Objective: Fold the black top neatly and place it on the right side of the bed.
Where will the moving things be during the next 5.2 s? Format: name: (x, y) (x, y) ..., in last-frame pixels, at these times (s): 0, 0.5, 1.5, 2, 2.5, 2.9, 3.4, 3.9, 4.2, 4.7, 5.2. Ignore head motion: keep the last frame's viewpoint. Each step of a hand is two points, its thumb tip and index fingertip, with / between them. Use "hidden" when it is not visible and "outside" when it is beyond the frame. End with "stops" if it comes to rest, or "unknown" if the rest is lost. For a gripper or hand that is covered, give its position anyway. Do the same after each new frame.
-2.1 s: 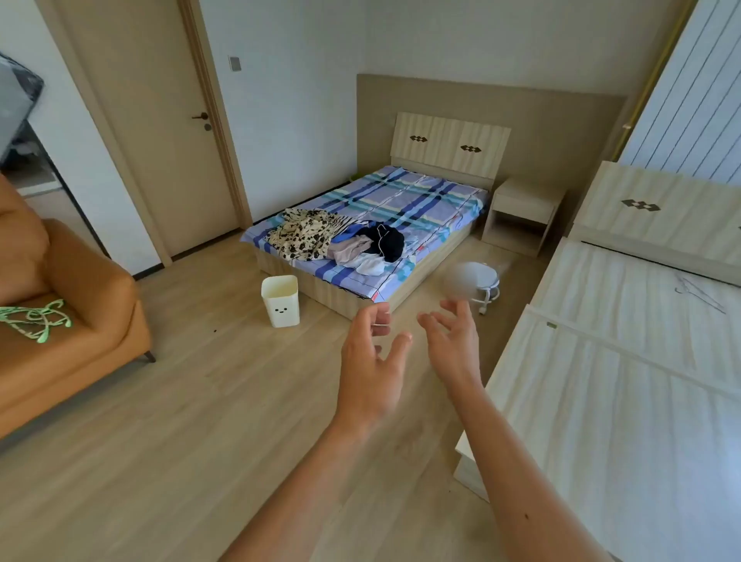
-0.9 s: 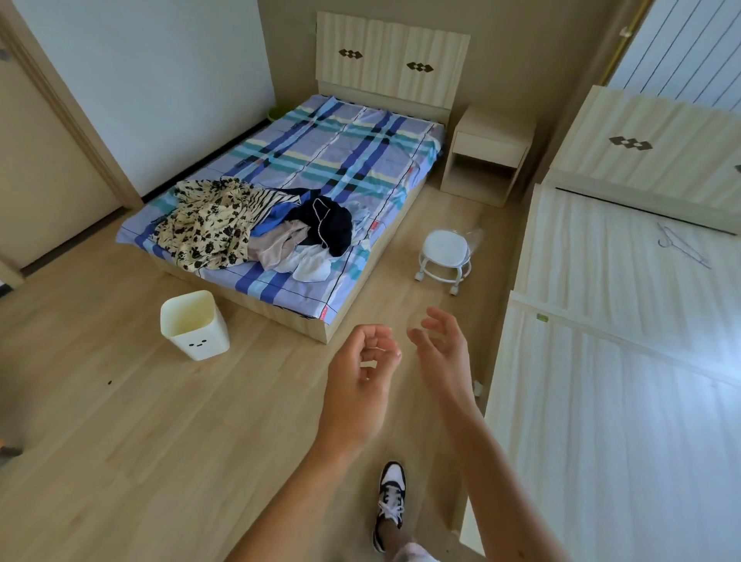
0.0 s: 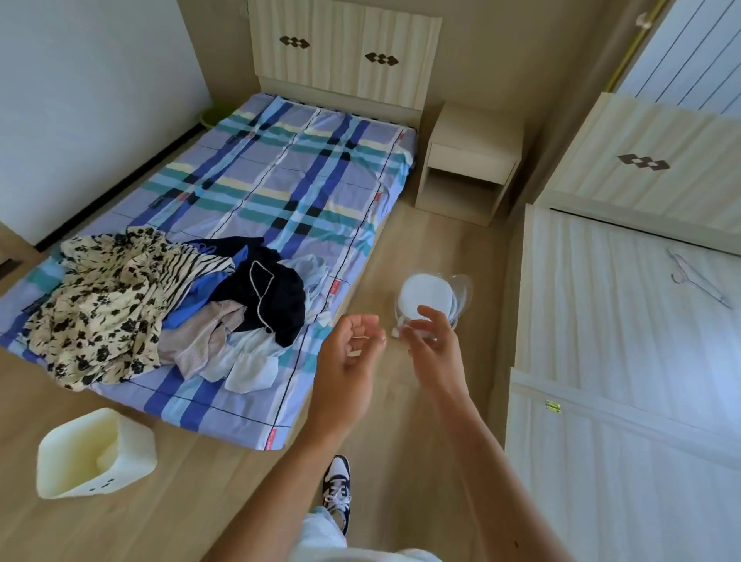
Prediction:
left hand: (383, 333)/(384, 322) (407, 193)/(406, 192) (349, 95)/(348, 98) (315, 81)/(314, 78) (295, 98)/(292, 99) (297, 161)/(294, 161) (301, 223)/(297, 221) (303, 228)/(299, 227) (309, 228)/(303, 228) (309, 227)/(304, 227) (304, 232)/(294, 233)
right hand: (402, 326)/(415, 306) (417, 217)/(426, 208) (359, 121)/(366, 117) (324, 102)/(328, 96) (302, 121)/(296, 116) (301, 172)/(294, 168) (302, 223)/(293, 216) (303, 232)/(294, 225) (304, 232)/(295, 225) (309, 231)/(298, 222) (310, 233)/(299, 224)

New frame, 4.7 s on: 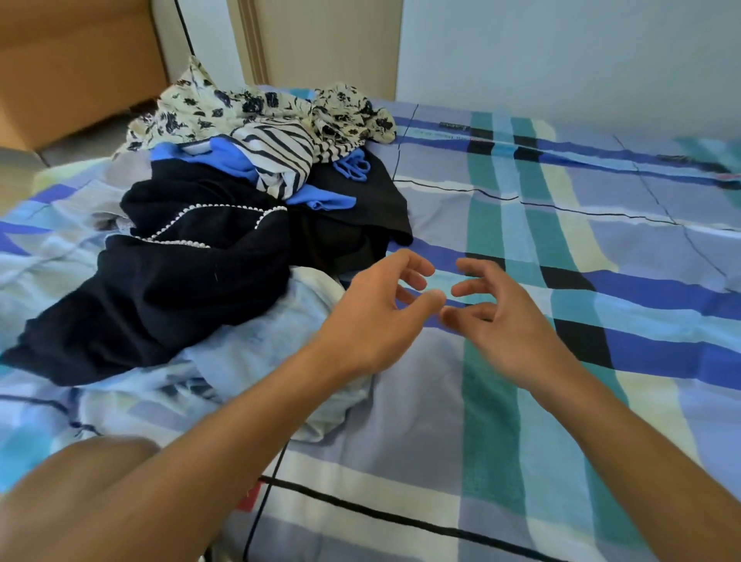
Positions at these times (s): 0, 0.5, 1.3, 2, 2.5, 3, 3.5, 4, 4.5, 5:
black top with pearl-trimmed collar: (174, 272) (174, 272) (193, 263) (362, 283) (366, 303) (375, 328) (397, 377) (407, 330) (534, 327) (629, 207)
left hand: (438, 290)/(434, 274) (407, 279)/(395, 254) (335, 242)/(376, 202) (442, 324)/(448, 279) (406, 341)/(431, 339) (501, 424)/(499, 407) (469, 410)/(505, 334) (570, 286)/(554, 280) (700, 154)/(698, 113) outside
right hand: (436, 303)/(454, 258) (431, 311)/(447, 261) (415, 316)/(450, 220) (574, 246)/(559, 223) unknown

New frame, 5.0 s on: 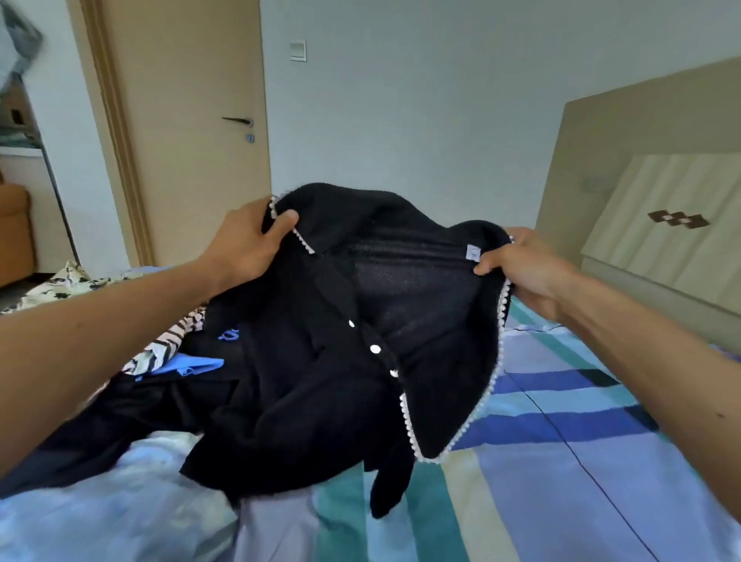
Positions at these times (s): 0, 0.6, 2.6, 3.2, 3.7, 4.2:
black top with pearl-trimmed collar: (347, 348) (404, 372) (378, 415) (366, 469) (376, 468) (376, 457)
left hand: (292, 209)/(288, 224) (391, 329)/(381, 287) (312, 279)/(305, 282) (328, 354)/(312, 328) (344, 414)/(347, 413) (274, 503)/(305, 492)
right hand: (482, 276)/(464, 257) (448, 207)/(424, 190) (478, 296)/(468, 287) (431, 363)/(440, 344) (368, 433)/(379, 430) (438, 525)/(417, 522)

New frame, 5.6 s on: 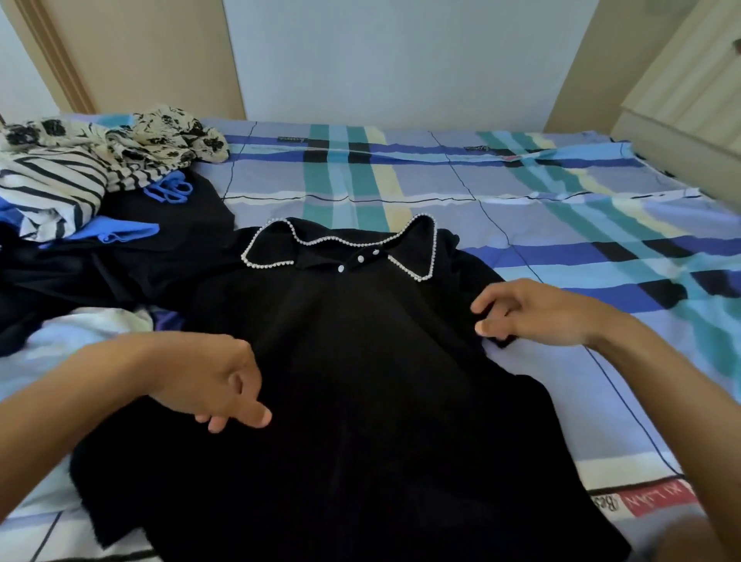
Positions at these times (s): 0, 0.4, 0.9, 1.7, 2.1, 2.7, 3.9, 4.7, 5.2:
black top with pearl-trimmed collar: (347, 400) (362, 373) (386, 344) (399, 338) (410, 337) (379, 350) (327, 357) (275, 351) (283, 349)
left hand: (271, 423)/(237, 430) (345, 344)/(346, 337) (451, 278)/(446, 260) (489, 287)/(485, 274) (452, 214)/(458, 247) (374, 261)/(373, 258) (175, 268)/(142, 251) (80, 207)/(87, 219) (150, 237)/(145, 239)
right hand: (475, 331)/(474, 317) (497, 294)/(519, 308) (562, 271)/(571, 270) (535, 272)/(578, 266) (521, 270)/(555, 211) (456, 293)/(448, 274) (264, 305)/(267, 268) (221, 292)/(234, 259) (241, 282)/(252, 248)

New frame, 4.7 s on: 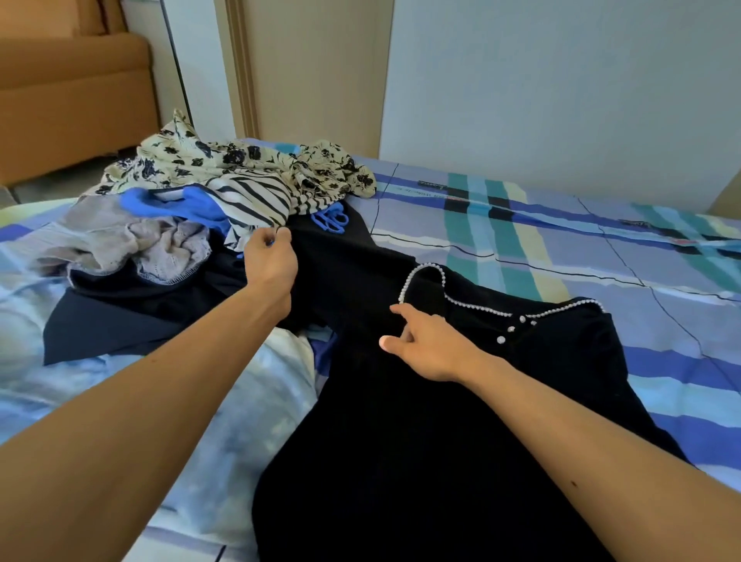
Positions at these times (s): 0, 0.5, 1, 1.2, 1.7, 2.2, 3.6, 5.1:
black top with pearl-trimmed collar: (446, 429) (435, 420) (452, 436) (451, 438) (472, 451) (481, 430) (502, 420) (538, 435)
left hand: (282, 231)/(286, 243) (325, 266)/(318, 266) (422, 293)/(440, 287) (423, 342)/(415, 308) (428, 423)/(421, 405) (446, 285)/(421, 273) (454, 231)/(452, 214) (432, 347)/(430, 310)
right hand: (382, 338)/(393, 304) (394, 329)/(406, 294) (437, 279)/(438, 275) (468, 330)/(474, 298) (480, 347)/(485, 311) (549, 296)/(557, 277) (617, 265)/(619, 239) (687, 397)/(708, 377)

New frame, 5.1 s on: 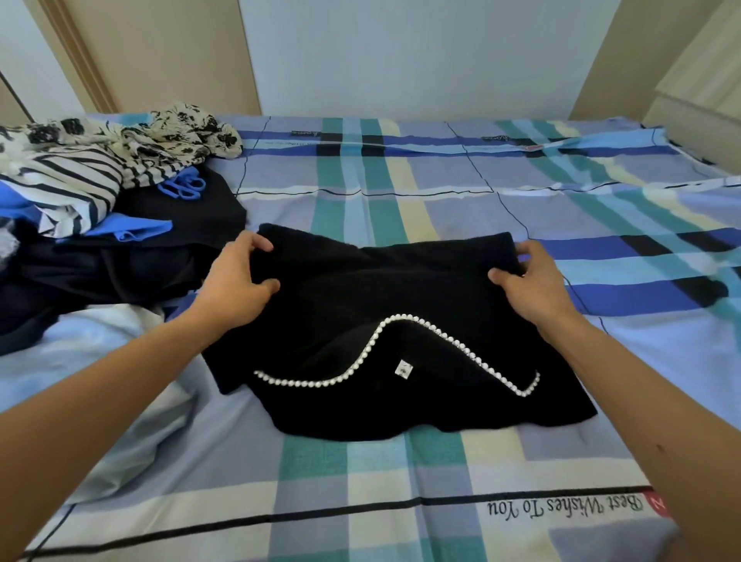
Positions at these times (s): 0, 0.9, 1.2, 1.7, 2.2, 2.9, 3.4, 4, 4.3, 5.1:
black top with pearl-trimmed collar: (394, 336) (393, 351) (394, 357) (400, 349) (345, 361) (302, 339) (315, 350) (308, 349) (298, 339) (308, 346)
left hand: (278, 284)/(269, 250) (292, 285)/(279, 262) (286, 290)/(290, 252) (411, 370)/(415, 314) (373, 254)/(378, 268) (282, 226)/(253, 246) (285, 279)/(221, 244) (254, 287)/(229, 278) (219, 300)/(216, 269) (293, 298)/(256, 295)
right hand: (490, 271)/(505, 252) (477, 277)/(505, 244) (485, 275)/(490, 245) (487, 320)/(499, 313) (364, 363)/(344, 292) (305, 402)/(298, 349) (353, 253)/(354, 238) (358, 253)/(376, 246) (339, 352)/(349, 297) (325, 327)/(368, 267)

